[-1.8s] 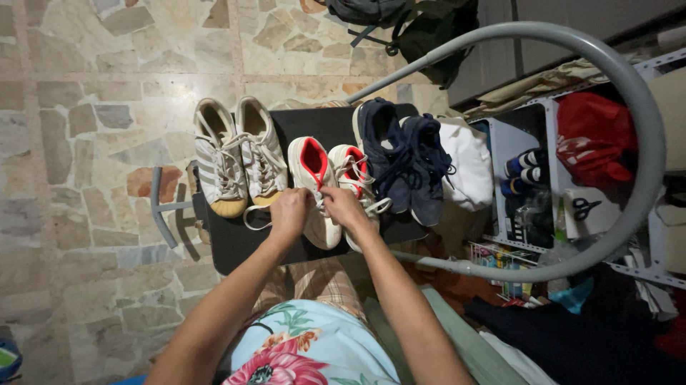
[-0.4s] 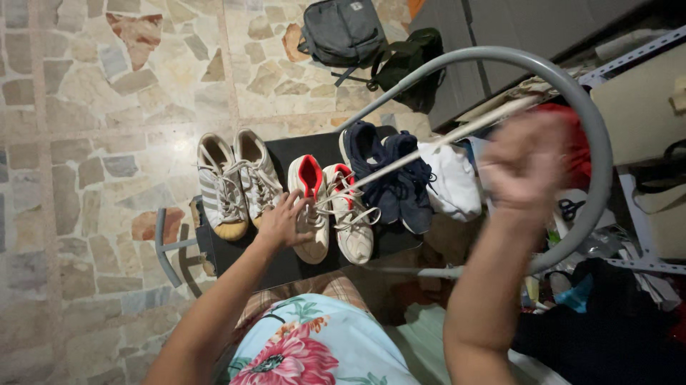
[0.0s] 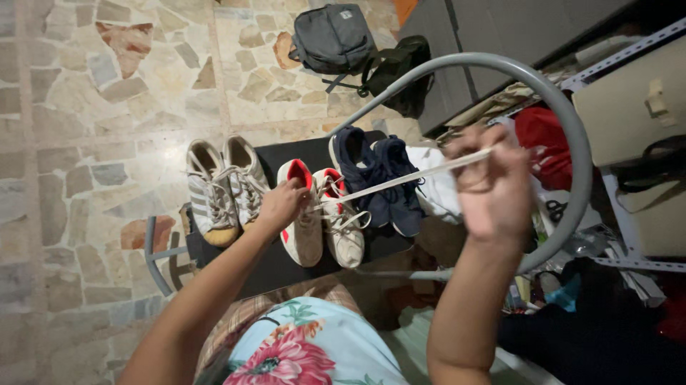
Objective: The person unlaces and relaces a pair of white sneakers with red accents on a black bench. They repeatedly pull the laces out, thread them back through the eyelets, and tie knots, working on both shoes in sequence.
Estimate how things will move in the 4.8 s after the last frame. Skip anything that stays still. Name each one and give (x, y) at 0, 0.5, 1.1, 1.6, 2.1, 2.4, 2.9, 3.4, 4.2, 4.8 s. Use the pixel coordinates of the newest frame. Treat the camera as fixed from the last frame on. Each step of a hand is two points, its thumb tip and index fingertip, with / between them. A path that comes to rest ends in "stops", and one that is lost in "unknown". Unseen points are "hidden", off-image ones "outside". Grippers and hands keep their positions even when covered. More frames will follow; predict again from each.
white sneaker with red lining: (300, 212) (290, 214) (298, 211) (296, 208) (294, 210) (294, 208) (293, 211) (287, 216) (288, 218) (295, 213)
white shoelace: (386, 185) (365, 228) (299, 218) (301, 213) (303, 217) (301, 216) (299, 217) (292, 220) (302, 180) (332, 196)
left hand: (305, 206)/(310, 199) (323, 209)/(321, 208) (249, 233)/(234, 226) (298, 217)/(295, 206) (297, 220)/(298, 210) (302, 216)/(303, 210) (295, 212)/(299, 209) (279, 197)/(280, 192) (286, 226)/(290, 192) (283, 227)/(275, 232)
right hand: (493, 150)/(494, 154) (469, 177)/(467, 184) (348, 193)/(346, 191) (312, 210)/(315, 210) (310, 212)/(313, 211) (307, 210)/(308, 208) (307, 213)/(303, 186) (300, 212)/(297, 206) (346, 104)/(334, 121) (431, 125)/(409, 133)

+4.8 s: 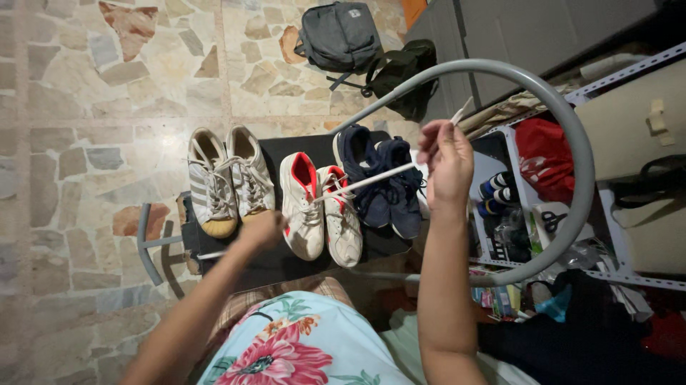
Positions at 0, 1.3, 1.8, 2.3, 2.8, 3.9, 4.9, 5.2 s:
white shoelace: (343, 190) (311, 208) (300, 214) (301, 215) (301, 215) (303, 219) (301, 222) (306, 214)
left hand: (289, 219)/(280, 223) (220, 164)/(223, 166) (290, 206)/(287, 207) (293, 215)/(290, 208) (294, 219)/(289, 218) (297, 219)/(294, 220) (307, 224)/(296, 196) (307, 227)/(293, 200)
right hand: (450, 124)/(428, 132) (366, 180)/(371, 169) (299, 201)/(304, 193) (299, 197)/(303, 198) (299, 197)/(302, 196) (302, 204)/(300, 201) (303, 212)/(303, 206) (318, 177)/(321, 181)

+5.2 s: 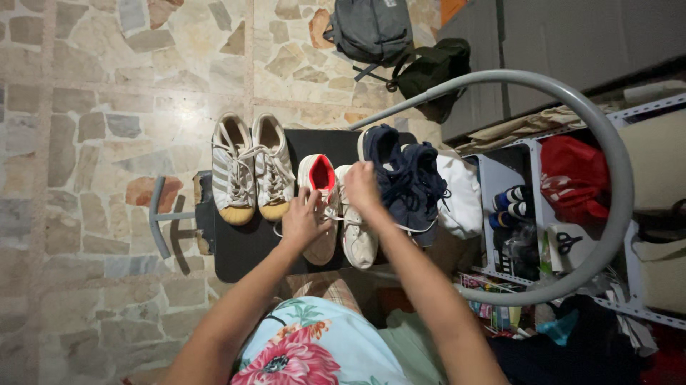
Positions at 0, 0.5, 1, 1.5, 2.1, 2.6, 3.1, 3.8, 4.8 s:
white sneaker with red lining: (318, 209) (323, 209) (327, 208) (330, 214) (342, 217) (337, 209) (336, 211) (331, 209) (324, 214)
white shoelace: (330, 210) (384, 168) (404, 210) (406, 220) (341, 216) (339, 211) (338, 214) (331, 215) (327, 211)
left hand: (330, 223)/(319, 195) (329, 224)/(318, 195) (341, 212)/(345, 200) (344, 215)/(342, 205) (268, 186)/(243, 175) (331, 205)/(332, 198) (327, 205)/(330, 200) (331, 207)/(331, 203) (322, 222)/(335, 179)
right hand: (346, 173)/(348, 178) (518, 94)/(509, 97) (517, 149)/(505, 162) (514, 166)/(504, 179) (432, 183)/(428, 184) (350, 206)/(353, 207) (346, 209)/(349, 210) (336, 204)/(341, 203) (329, 200)/(333, 199)

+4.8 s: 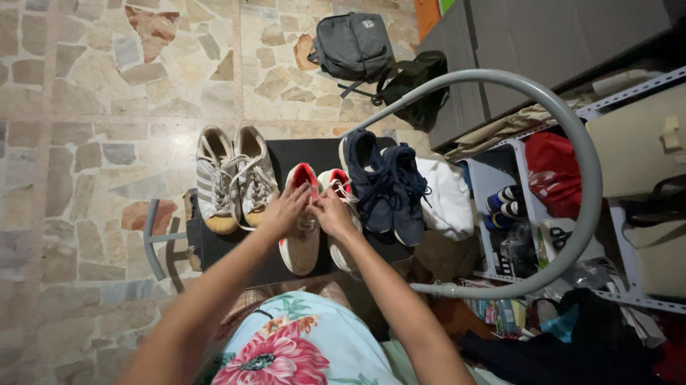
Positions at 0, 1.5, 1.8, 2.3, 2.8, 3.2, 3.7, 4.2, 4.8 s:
white sneaker with red lining: (300, 218) (308, 217) (308, 217) (303, 217) (289, 221) (289, 219) (288, 224) stops
white shoelace: (307, 218) (317, 210) (315, 210) (290, 217) (297, 226) (298, 227) (295, 234) stops
left hand: (303, 229)/(312, 186) (252, 185)/(256, 193) (220, 163)/(232, 159) (255, 196)/(260, 192) (283, 217)/(284, 218) (285, 219)/(284, 220) (286, 222)/(286, 223) (283, 224)/(280, 227) (292, 227)/(282, 207)
right hand: (308, 208)/(312, 206) (402, 156)/(395, 166) (381, 176)/(394, 165) (302, 206)/(312, 200) (297, 205)/(304, 207) (296, 204)/(302, 208) (297, 218)/(297, 210) stops

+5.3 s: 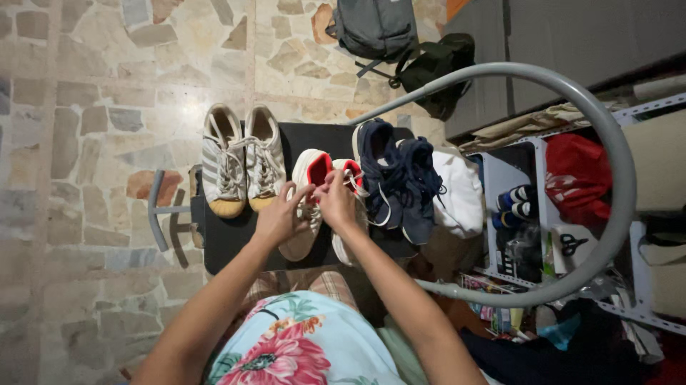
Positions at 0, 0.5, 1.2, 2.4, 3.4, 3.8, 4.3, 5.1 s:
white sneaker with red lining: (304, 205) (313, 211) (313, 208) (320, 212) stops
white shoelace: (312, 211) (359, 159) (349, 209) (328, 218) stops
left hand: (307, 229)/(309, 190) (301, 227)/(309, 191) (329, 219)/(342, 203) (321, 204)/(323, 196) (323, 204)/(323, 198) (325, 206)/(323, 199) (323, 206)/(324, 199) (324, 201)/(317, 197)
right hand: (318, 193)/(330, 182) (429, 99)/(443, 105) (394, 154)/(399, 145) (342, 200)/(345, 194) (332, 196)/(337, 187) (336, 201)/(339, 174) (333, 199)/(333, 180) (332, 207)/(336, 189)

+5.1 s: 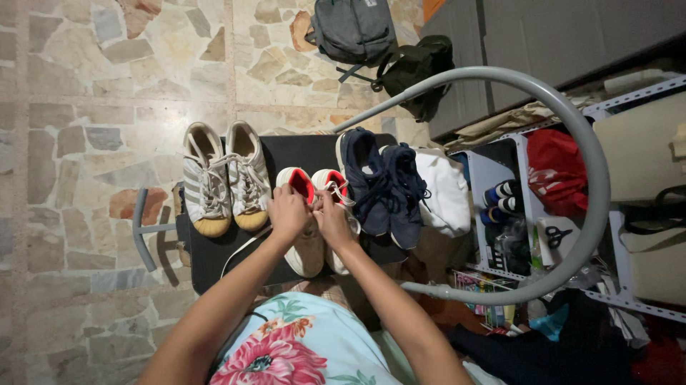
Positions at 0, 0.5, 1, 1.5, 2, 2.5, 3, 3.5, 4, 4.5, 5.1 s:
white shoelace: (309, 225) (306, 227) (303, 225) (304, 226) (306, 201) (321, 207) (297, 214) (308, 235) stops
left hand: (308, 206)/(300, 203) (308, 211)/(307, 204) (301, 212)/(304, 206) (306, 219)/(305, 197) (304, 218)/(308, 191) (292, 234)/(282, 230) (270, 205)/(271, 212) (281, 208)/(288, 194) (296, 219)/(292, 218) (296, 215)/(289, 218) (296, 226)/(291, 230)
right hand: (315, 211)/(318, 194) (316, 213)/(314, 189) (309, 215)/(309, 199) (308, 194)/(311, 191) (329, 104)/(331, 116) (382, 140)/(386, 147) (312, 206)/(316, 200) (309, 208)/(311, 203) (306, 210)/(308, 205) (305, 211)/(305, 207) (306, 215)/(305, 210)

